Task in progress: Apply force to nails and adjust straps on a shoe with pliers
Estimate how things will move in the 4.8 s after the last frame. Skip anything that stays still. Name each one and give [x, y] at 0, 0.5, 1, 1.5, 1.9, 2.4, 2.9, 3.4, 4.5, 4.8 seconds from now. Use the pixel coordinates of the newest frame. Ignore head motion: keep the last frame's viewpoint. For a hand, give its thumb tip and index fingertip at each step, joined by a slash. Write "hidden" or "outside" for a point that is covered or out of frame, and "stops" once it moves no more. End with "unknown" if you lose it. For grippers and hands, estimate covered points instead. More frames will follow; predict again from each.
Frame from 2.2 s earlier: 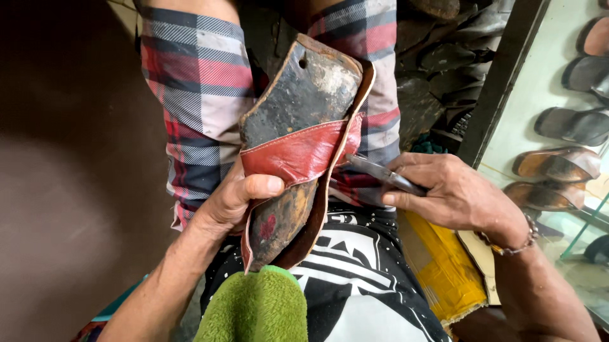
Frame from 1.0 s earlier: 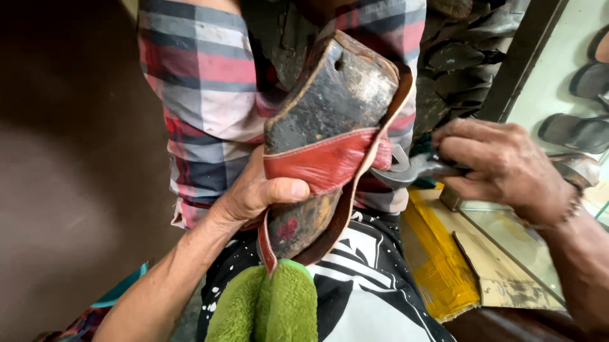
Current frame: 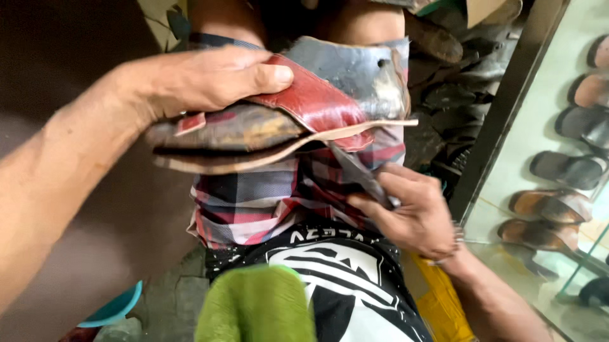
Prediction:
red leather sandal on a shoe last: [295, 112] [304, 75] [302, 44] [304, 39] [318, 79] [311, 89] [307, 99] [313, 97] [317, 97] [320, 96]
metal lasting pliers: [362, 175] [351, 140] [340, 111] [331, 125] [343, 172] [356, 192] [358, 197] [357, 194] [358, 187] [380, 193]
left hand: [289, 72]/[288, 110] [300, 120]/[249, 33] [297, 50]/[264, 23] [295, 47]/[275, 16] [324, 90]/[290, 70] [333, 132]/[294, 65] [334, 139]/[283, 73] [331, 130]/[299, 86] [331, 120]/[307, 100] [333, 120]/[309, 98]
right hand: [353, 204]/[382, 215] [333, 164]/[352, 173] [318, 136]/[330, 143] [308, 148]/[316, 143] [328, 197]/[344, 207] [345, 203]/[358, 214] [345, 208]/[357, 217] [341, 207]/[357, 211] [341, 209]/[360, 227] [362, 220]/[345, 213]

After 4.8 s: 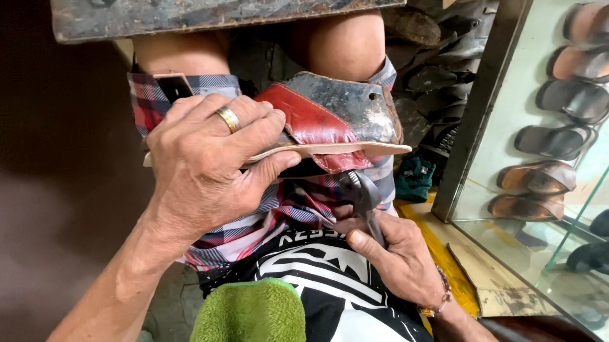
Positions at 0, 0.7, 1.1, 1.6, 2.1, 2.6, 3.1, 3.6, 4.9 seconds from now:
red leather sandal on a shoe last: [293, 125] [294, 124] [287, 125] [289, 124] [295, 120] [295, 121] [293, 123] [296, 119] [295, 90]
metal lasting pliers: [366, 204] [376, 188] [345, 187] [337, 149] [391, 174] [392, 166] [362, 186] [356, 175] [332, 158]
left hand: [308, 150]/[283, 127] [302, 143]/[276, 117] [292, 139]/[266, 118] [267, 111]/[252, 91] [298, 132]/[264, 111] [297, 132]/[273, 105] [297, 132]/[272, 107] [306, 130]/[280, 106] [301, 100]/[254, 91]
right hand: [351, 235]/[335, 226] [357, 218]/[373, 232] [335, 222]/[369, 237] [332, 184]/[363, 192] [396, 207]/[428, 213] [394, 190]/[429, 194] [359, 214]/[345, 206] [351, 206]/[377, 218] [314, 175]/[315, 158]

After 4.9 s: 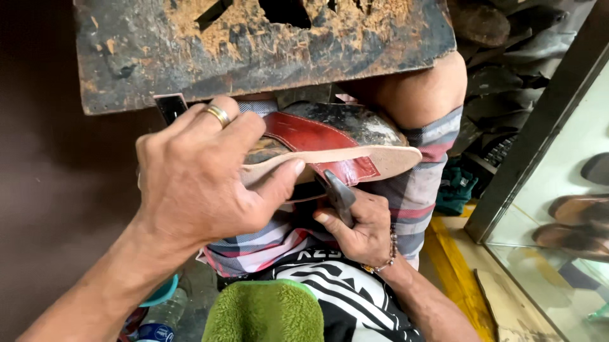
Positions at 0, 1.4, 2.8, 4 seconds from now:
red leather sandal on a shoe last: [297, 147] [274, 196] [238, 245] [219, 202]
metal lasting pliers: [341, 197] [376, 251] [391, 241] [304, 260]
left hand: [301, 159]/[255, 147] [204, 231]/[178, 192] [202, 281]/[220, 270] [222, 232]/[184, 208]
right hand: [319, 215]/[324, 193] [362, 252]/[381, 263] [368, 258]/[400, 273] [296, 316]/[294, 308]

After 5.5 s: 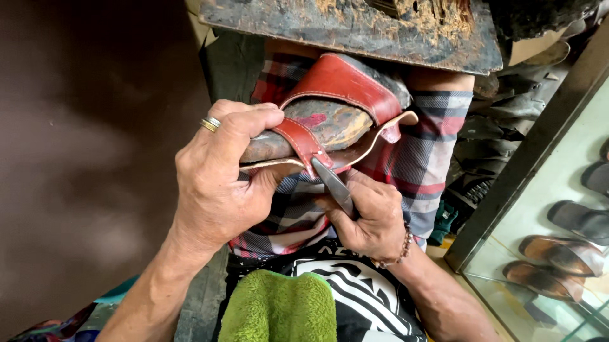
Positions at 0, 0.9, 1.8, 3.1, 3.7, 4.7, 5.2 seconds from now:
red leather sandal on a shoe last: [319, 119] [321, 107] [331, 107] [314, 145] [313, 152] [325, 160] [318, 159]
metal lasting pliers: [335, 187] [356, 163] [406, 114] [326, 215] [313, 213] [473, 160] [442, 133]
left hand: [307, 164]/[276, 117] [310, 138]/[277, 100] [317, 113]/[293, 85] [277, 207]/[233, 138] [278, 202]/[281, 185] [285, 207]/[283, 211] [283, 207]/[277, 214]
right hand: [323, 198]/[347, 210] [345, 211]/[349, 229] [448, 167]/[471, 197] [330, 214]/[342, 216] [314, 217]/[328, 215] [414, 207]/[418, 214] [390, 177]/[420, 172]

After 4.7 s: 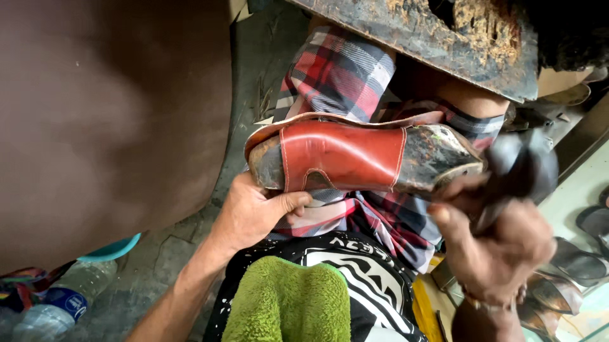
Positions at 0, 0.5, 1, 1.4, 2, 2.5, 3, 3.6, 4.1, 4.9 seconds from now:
red leather sandal on a shoe last: [357, 157] [351, 154] [351, 152] [360, 169] [366, 183] [357, 184] [353, 166] [356, 143] [355, 145] [355, 151]
metal lasting pliers: [514, 181] [485, 149] [513, 145] [524, 127] [489, 112] [463, 118] [446, 204] [390, 227] [378, 232] [367, 230]
left hand: [309, 196]/[304, 199] [304, 195]/[296, 202] [305, 195]/[299, 204] [334, 223]/[335, 228] [359, 255]/[373, 268] [361, 267]/[376, 283] [334, 239]/[354, 260] [308, 184]/[350, 234] [297, 179]/[347, 239] [286, 251]/[292, 247]
right hand: [444, 217]/[445, 224] [424, 183]/[453, 183] [458, 177]/[486, 163] [461, 139]/[492, 117] [439, 113]/[464, 98] [419, 125]/[447, 120] [411, 236]/[423, 223] [382, 270]/[368, 260] [377, 280]/[378, 272] [370, 281]/[408, 281]

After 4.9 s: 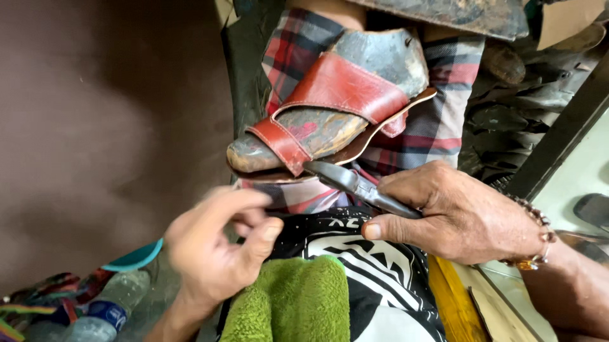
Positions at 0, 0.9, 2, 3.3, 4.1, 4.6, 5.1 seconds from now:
red leather sandal on a shoe last: [333, 106] [339, 90] [346, 56] [346, 56] [341, 59] [339, 52] [341, 42]
metal lasting pliers: [360, 187] [324, 173] [318, 130] [322, 139] [338, 142] [327, 129] [324, 122]
left hand: [275, 211]/[287, 214] [289, 143]/[286, 104] [268, 85]/[270, 74] [261, 83]/[260, 99] [261, 92]/[264, 106] [276, 78]/[253, 58] [259, 64]/[255, 41]
right hand: [366, 235]/[409, 234] [311, 204]/[343, 201] [300, 155]/[335, 162] [312, 175]/[310, 182] [324, 186]/[359, 211] [307, 154]/[341, 163] [302, 144]/[335, 150]

